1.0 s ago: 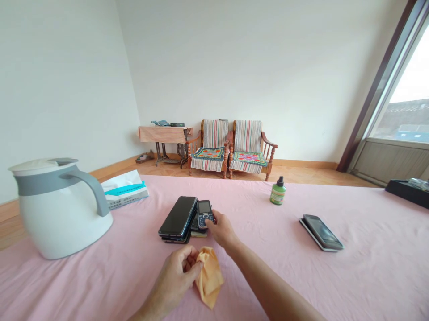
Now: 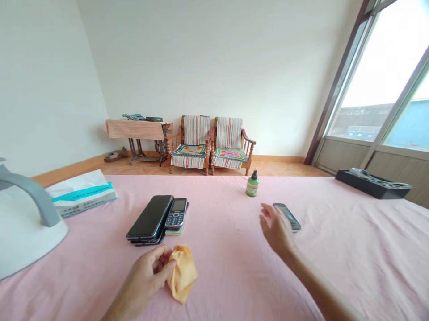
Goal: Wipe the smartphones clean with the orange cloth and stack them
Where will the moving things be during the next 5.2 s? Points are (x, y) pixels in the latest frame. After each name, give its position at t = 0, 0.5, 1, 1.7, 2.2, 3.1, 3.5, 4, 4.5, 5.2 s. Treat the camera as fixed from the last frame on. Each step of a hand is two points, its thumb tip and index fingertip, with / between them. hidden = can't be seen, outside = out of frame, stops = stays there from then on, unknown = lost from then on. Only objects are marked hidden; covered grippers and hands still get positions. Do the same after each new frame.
grey phone with large screen: (288, 216) (285, 214) (276, 209) (189, 207) (178, 210) (175, 214) stops
silver keypad phone: (278, 222) (278, 222) (278, 222) (278, 222) (278, 222) (278, 222) (281, 218) (280, 220) (230, 222) (177, 205)
left hand: (179, 260)/(174, 266) (179, 258)/(174, 264) (179, 259)/(174, 265) (176, 261)/(173, 269) (174, 267)/(175, 270) (176, 263)/(174, 270) (178, 262)/(173, 270) (177, 262)/(174, 269) (169, 262)/(168, 270) (166, 266)/(167, 272)
right hand: (262, 218)/(259, 207) (283, 219)/(291, 217) (275, 217)/(283, 206) (189, 213)/(195, 208) (171, 218)/(188, 206) (198, 220)/(197, 211) (278, 220)/(285, 211) (281, 228)/(286, 221) (236, 228)/(236, 221) (173, 210)/(182, 209)

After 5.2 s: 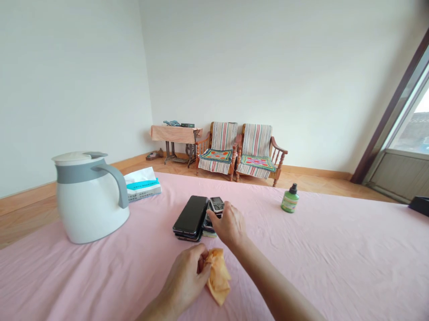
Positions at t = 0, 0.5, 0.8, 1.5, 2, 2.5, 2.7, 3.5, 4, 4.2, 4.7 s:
orange cloth: (218, 276) (218, 275) (218, 274) (236, 270) (275, 283) (311, 249) (311, 253) (296, 248) (297, 247) (294, 248) (300, 252)
left hand: (207, 262)/(207, 268) (208, 262)/(209, 267) (209, 261)/(209, 267) (242, 263)/(232, 270) (267, 275)/(256, 282) (294, 264)/(281, 264) (302, 248)/(291, 246) (288, 237)/(280, 245) (279, 237)/(276, 239) (293, 244)/(287, 248) (294, 243)/(286, 250)
right hand: (212, 210)/(220, 210) (216, 222)/(218, 217) (219, 223)/(219, 212) (238, 279)/(231, 253) (272, 270)/(260, 267) (307, 234)/(295, 239) (305, 235)/(293, 242) (296, 241)/(289, 250) (296, 238)/(290, 248) (296, 240)/(290, 251) (300, 238)/(290, 248)

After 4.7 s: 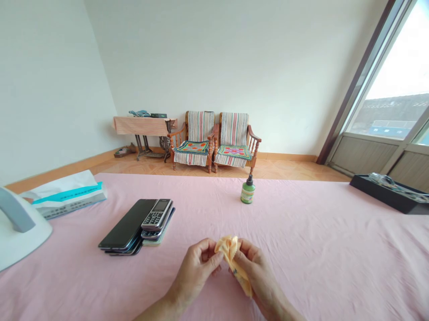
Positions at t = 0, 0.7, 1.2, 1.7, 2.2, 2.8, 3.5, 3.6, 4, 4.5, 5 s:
orange cloth: (233, 259) (235, 268) (250, 243) (261, 235) (260, 233) (260, 239) (211, 276) (207, 286) (209, 286) (206, 282) (197, 269)
green spray bottle: (247, 191) (247, 191) (247, 191) (247, 191) (238, 196) (221, 246) (222, 242) stops
left hand: (227, 250)/(224, 256) (226, 251)/(222, 263) (230, 247)/(230, 242) (244, 192)/(240, 188) (244, 196)/(242, 192) (224, 264)/(221, 239) (208, 283)/(206, 280) (202, 272)/(201, 282) (198, 266)/(198, 285) (202, 273)/(195, 284) (190, 257)/(190, 262)
right hand: (233, 244)/(227, 253) (229, 251)/(223, 256) (250, 230)/(247, 236) (262, 222)/(258, 227) (262, 221)/(258, 227) (260, 228)/(257, 233) (211, 269)/(210, 269) (212, 266)/(208, 272) (204, 277)/(205, 271) (204, 274)/(202, 275) (218, 269)/(218, 275)

